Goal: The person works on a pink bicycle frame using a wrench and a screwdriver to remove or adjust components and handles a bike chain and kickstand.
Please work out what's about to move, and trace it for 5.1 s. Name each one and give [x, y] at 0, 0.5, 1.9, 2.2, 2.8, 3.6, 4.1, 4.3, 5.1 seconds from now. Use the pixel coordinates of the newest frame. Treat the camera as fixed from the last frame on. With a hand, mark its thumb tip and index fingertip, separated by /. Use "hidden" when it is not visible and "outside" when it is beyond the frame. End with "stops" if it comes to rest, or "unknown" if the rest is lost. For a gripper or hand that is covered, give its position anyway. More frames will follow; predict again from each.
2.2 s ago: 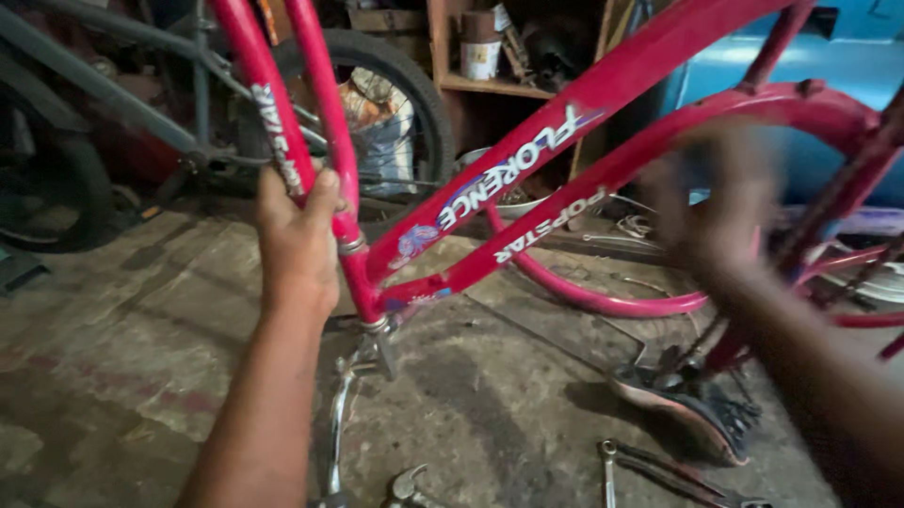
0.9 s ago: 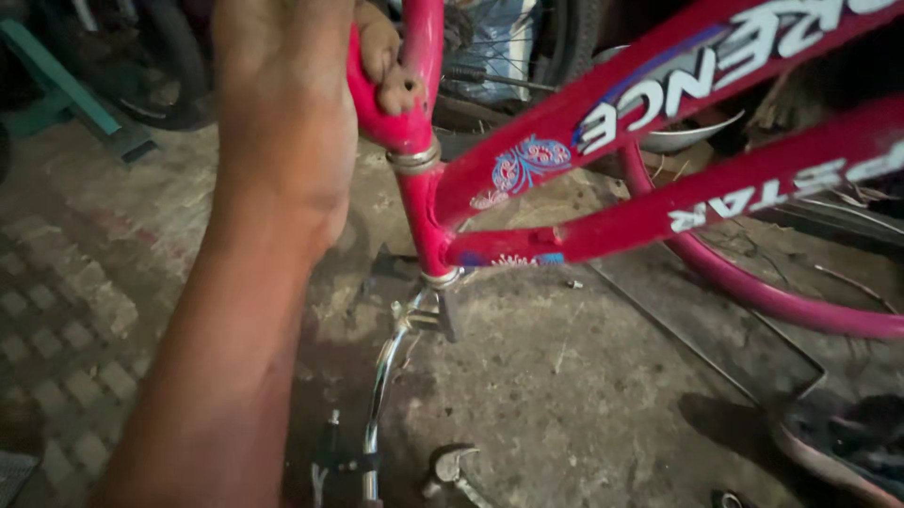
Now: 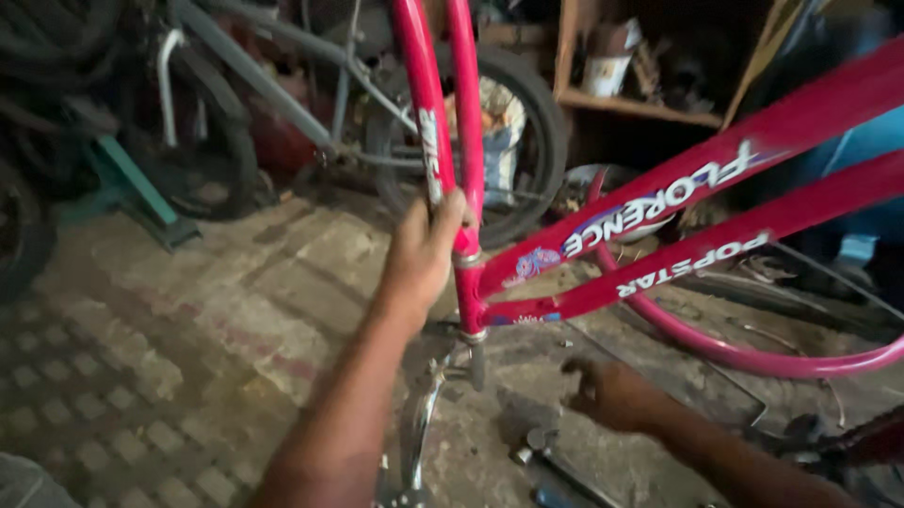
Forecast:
pink bicycle frame with fork and handlebar: [576, 244] [577, 234] hidden [543, 241] [601, 227] [608, 207] [601, 222] [606, 231] [596, 248]
small silver wrench: hidden hidden outside outside [542, 424] [498, 422] [498, 414] [495, 425] [508, 431]
left hand: [453, 193]/[467, 215] [478, 231]/[465, 220] unknown
right hand: [572, 405]/[573, 375] [651, 371]/[650, 349] outside outside [539, 465]/[556, 442] [511, 431]/[503, 417] [509, 424]/[500, 412] [507, 436]/[512, 428] [521, 443]/[525, 444]

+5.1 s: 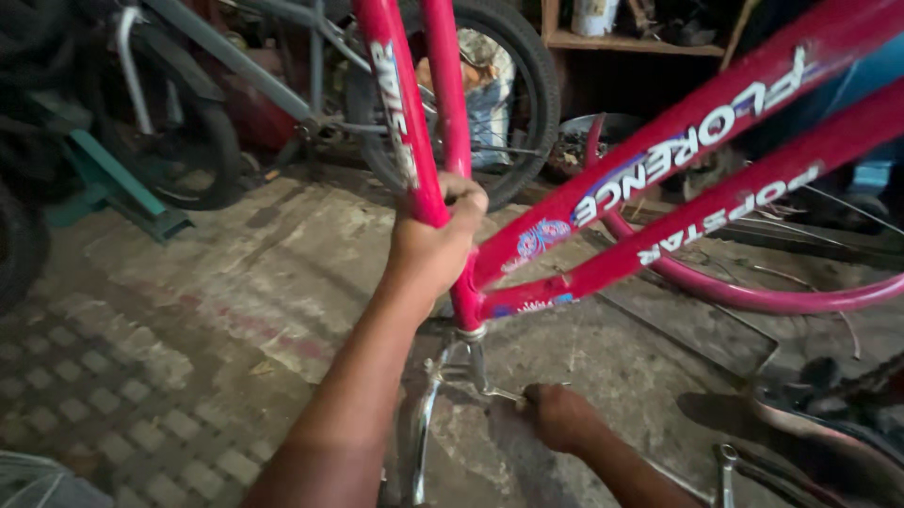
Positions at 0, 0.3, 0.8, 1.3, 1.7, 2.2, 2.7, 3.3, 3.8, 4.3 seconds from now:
pink bicycle frame with fork and handlebar: [586, 210] [579, 217] [579, 223] [582, 226] [588, 211] [589, 210] [600, 209] [608, 181] [614, 185] [618, 179]
small silver wrench: [511, 398] [509, 395] [511, 398] [511, 409] [518, 397] [508, 397] [467, 420] [475, 446] [517, 368] [513, 359]
left hand: [479, 200]/[480, 202] [485, 200]/[486, 200] [421, 43]/[420, 106] [410, 15]/[424, 52] [420, 323]/[373, 318] [400, 478]/[369, 484] [406, 479]/[380, 481] [428, 476]/[405, 472] [426, 485]/[406, 488] [425, 486]/[411, 497]
right hand: [524, 409]/[529, 408] [520, 403]/[529, 400] [531, 409]/[539, 403] [524, 410]/[553, 409] [533, 408]/[537, 403] [521, 405]/[528, 418] [469, 448]/[465, 453] [495, 470]/[491, 459] [537, 359]/[535, 356] [531, 347]/[539, 344]

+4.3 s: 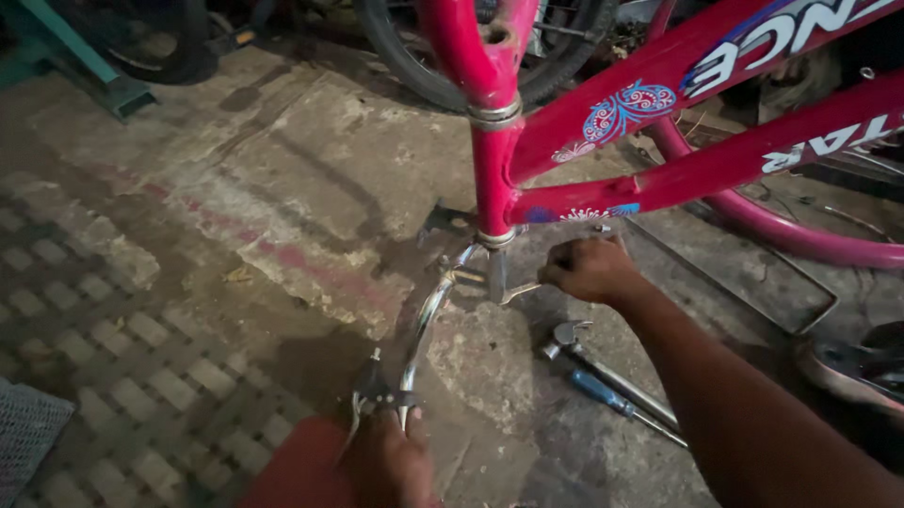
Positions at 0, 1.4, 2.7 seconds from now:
small silver wrench: [527, 289] [521, 303] [514, 309]
right hand: [551, 278]/[559, 276] [544, 316]/[535, 311] [530, 322]/[523, 316]

